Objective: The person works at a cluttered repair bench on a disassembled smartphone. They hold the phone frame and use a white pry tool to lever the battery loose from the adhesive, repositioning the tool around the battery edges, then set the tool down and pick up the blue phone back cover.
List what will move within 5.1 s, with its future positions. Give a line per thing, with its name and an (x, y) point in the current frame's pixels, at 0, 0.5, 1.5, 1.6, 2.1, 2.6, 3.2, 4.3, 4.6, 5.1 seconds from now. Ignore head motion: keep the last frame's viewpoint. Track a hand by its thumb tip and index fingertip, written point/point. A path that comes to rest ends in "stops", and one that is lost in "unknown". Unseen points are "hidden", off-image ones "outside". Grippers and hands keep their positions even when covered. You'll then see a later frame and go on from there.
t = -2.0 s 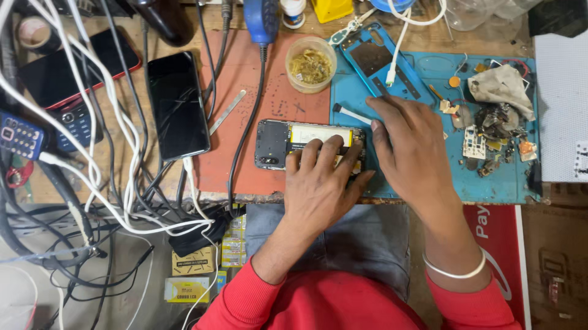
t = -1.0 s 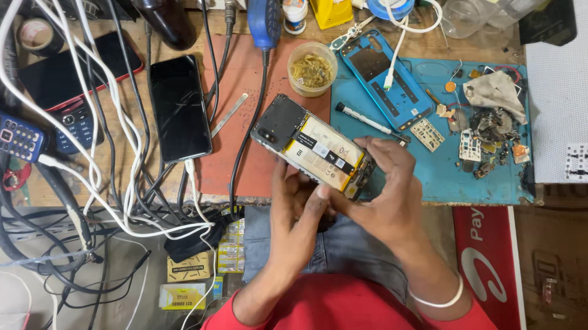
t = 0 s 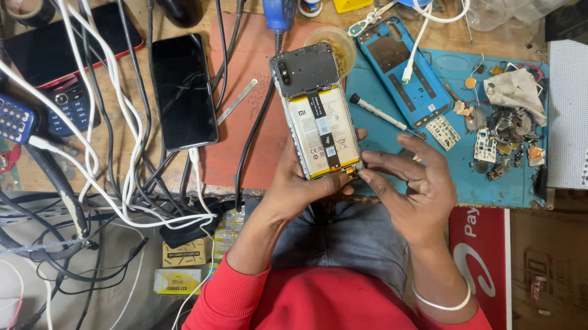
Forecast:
opened smartphone with exposed battery: (317, 115) (318, 114) (317, 109) (316, 108) (313, 103) (319, 103) (319, 102) (338, 113) (342, 113) (349, 113)
left hand: (344, 175)/(334, 117) (347, 175)/(337, 116) (352, 176)/(323, 121) (352, 176)/(324, 123) (352, 178)/(349, 151) (357, 177)/(353, 150) (356, 177)/(351, 148) (358, 185)/(353, 158) (358, 187)/(353, 157) (360, 188)/(358, 161)
right hand: (368, 175)/(404, 137) (369, 171)/(404, 135) (371, 167)/(408, 132) (368, 168)/(406, 132) (368, 169)/(405, 145) (370, 179)/(404, 134) (368, 177)/(403, 133) (372, 185)/(398, 136) (372, 187)/(396, 133) (373, 186)/(393, 128)

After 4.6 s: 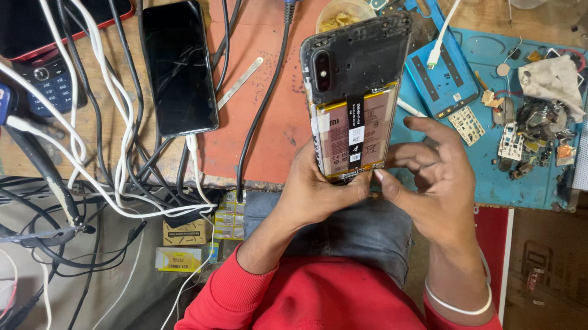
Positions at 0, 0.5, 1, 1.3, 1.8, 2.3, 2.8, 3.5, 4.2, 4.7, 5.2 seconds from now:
opened smartphone with exposed battery: (355, 99) (362, 99) (364, 97) (367, 97) (369, 96) (336, 92) (333, 89) (369, 155) (382, 178) (378, 182) (383, 158)
left hand: (366, 178)/(362, 147) (368, 180)/(368, 151) (366, 182)/(363, 147) (368, 185)/(362, 147) (365, 181)/(363, 136) (331, 151)/(351, 121) (343, 150)/(344, 119) (360, 154)/(364, 122) (342, 179)/(348, 159) (338, 178)/(343, 162) (362, 205)/(347, 132)
right hand: (380, 179)/(411, 122) (382, 178)/(408, 117) (382, 176)/(405, 118) (385, 179)/(407, 116) (384, 178)/(409, 120) (386, 167)/(386, 135) (379, 171)/(386, 127) (396, 117)/(413, 86) (380, 191)/(399, 177) (377, 196)/(396, 169) (395, 152)/(404, 135)

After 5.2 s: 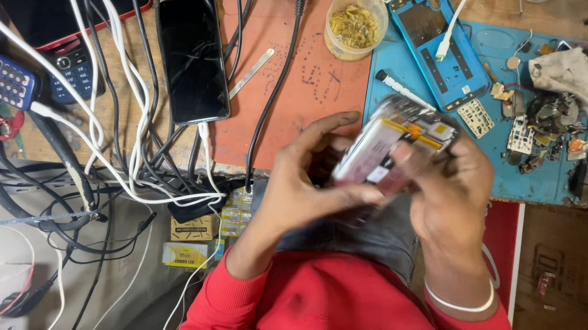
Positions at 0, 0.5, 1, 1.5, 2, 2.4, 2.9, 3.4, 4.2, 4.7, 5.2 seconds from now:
opened smartphone with exposed battery: (390, 151) (347, 138) (313, 127) stops
white screwdriver with black cap: (407, 93) (407, 93) (407, 93) (404, 96) (439, 107) (436, 95) (440, 99) (437, 97) (430, 103) (423, 108) (509, 123)
left hand: (368, 197)/(355, 126) (332, 177)/(298, 82) (309, 159)/(292, 93) (371, 180)/(363, 121) (382, 179)/(359, 120) (380, 170)/(357, 115) (365, 160)/(345, 146) (365, 159)/(345, 147) (364, 159)/(344, 151) stops
right hand: (403, 145)/(411, 129) (399, 143)/(415, 119) (363, 158)/(378, 129) (417, 112)/(424, 102) (406, 115)/(423, 100) (400, 114)/(495, 93) (403, 118)/(495, 96) (404, 115)/(490, 96) (396, 122)/(475, 103) (389, 123)/(466, 104) (471, 133)/(491, 110)

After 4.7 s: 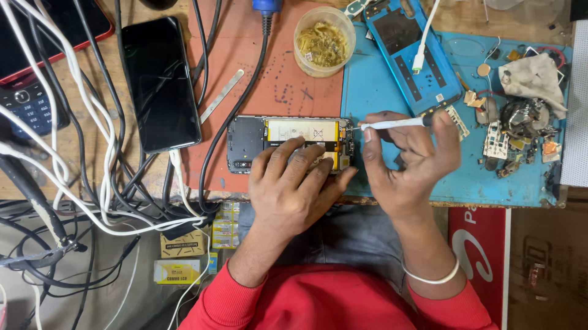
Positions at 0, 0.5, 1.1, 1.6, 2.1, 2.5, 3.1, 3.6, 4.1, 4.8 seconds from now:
white screwdriver with black cap: (397, 123) (483, 130) (460, 164) (429, 222) (400, 148) (382, 136) (372, 131) (371, 124) (379, 128) (389, 133)
small black phone speaker module: hidden (409, 147) (406, 152) (376, 169) (359, 146) (350, 143) (346, 137) (349, 134) (351, 141) (350, 145)
left hand: (347, 168)/(327, 161) (344, 168)/(324, 161) (342, 168)/(323, 161) (345, 173)/(333, 154) (349, 179)/(323, 181) (346, 176)/(323, 179) (346, 178)/(342, 163) (349, 177)/(341, 166) (353, 184)/(345, 164) (349, 180)/(343, 165)
right hand: (370, 132)/(441, 113) (451, 137)/(469, 113) (410, 159)/(436, 142) (391, 190)/(398, 186) (367, 143)/(375, 124) (351, 145)/(357, 120) (349, 147)/(355, 119) (349, 141)/(358, 114) (355, 140)/(350, 124) (365, 149)/(352, 131)

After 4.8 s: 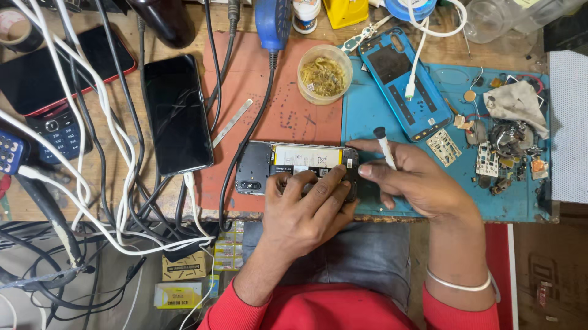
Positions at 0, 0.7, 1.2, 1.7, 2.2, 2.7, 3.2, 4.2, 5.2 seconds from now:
white screwdriver with black cap: (387, 153) (376, 156) (377, 143) (430, 156) (386, 155) (371, 155) (403, 157) (410, 151) (447, 141)
blue phone back cover: (405, 84) (405, 84) (405, 84) (405, 84) (405, 84) (405, 84) (405, 84) (385, 125) (381, 128)
left hand: (350, 198)/(344, 184) (344, 202)/(343, 191) (348, 204)/(343, 189) (350, 194)/(340, 171) (343, 181)/(336, 174) (333, 183)/(335, 176) (348, 212)/(331, 178) (359, 215)/(326, 180) (359, 212)/(327, 180)
right hand: (365, 169)/(352, 151) (356, 167)/(349, 155) (353, 156)/(348, 154) (408, 158)/(402, 152) (356, 182)/(363, 153) (357, 183)/(358, 159) (389, 168)/(390, 156) (370, 177)/(429, 132) (431, 133)/(418, 132)

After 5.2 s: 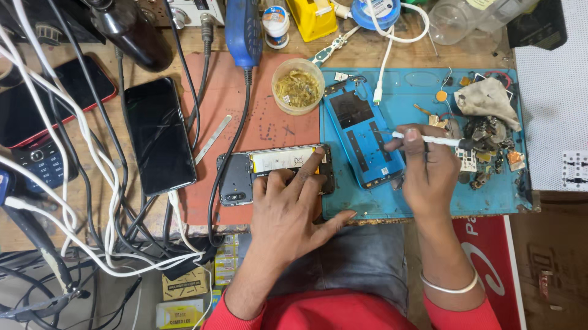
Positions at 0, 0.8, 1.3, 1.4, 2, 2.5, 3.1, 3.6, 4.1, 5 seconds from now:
white screwdriver with black cap: (430, 139) (406, 160) (389, 164) (389, 164) (388, 163) (389, 164) (367, 168) (350, 135) (355, 140) (339, 148)
left hand: (350, 215)/(316, 186) (349, 213)/(318, 185) (350, 212)/(319, 185) (350, 213)/(319, 184) (350, 211)/(320, 183) (352, 212)/(319, 184) (350, 212)/(318, 182) (337, 195)/(321, 183) (337, 194)/(322, 179) (328, 199)/(320, 179)
right hand: (412, 133)/(402, 133) (387, 154)/(375, 152) (369, 158)/(358, 158) (368, 157)/(358, 157) (368, 158)/(359, 157) (367, 158)/(357, 157) (342, 167)/(352, 159) (333, 154)/(366, 111) (340, 154)/(364, 112) (331, 172)/(355, 129)

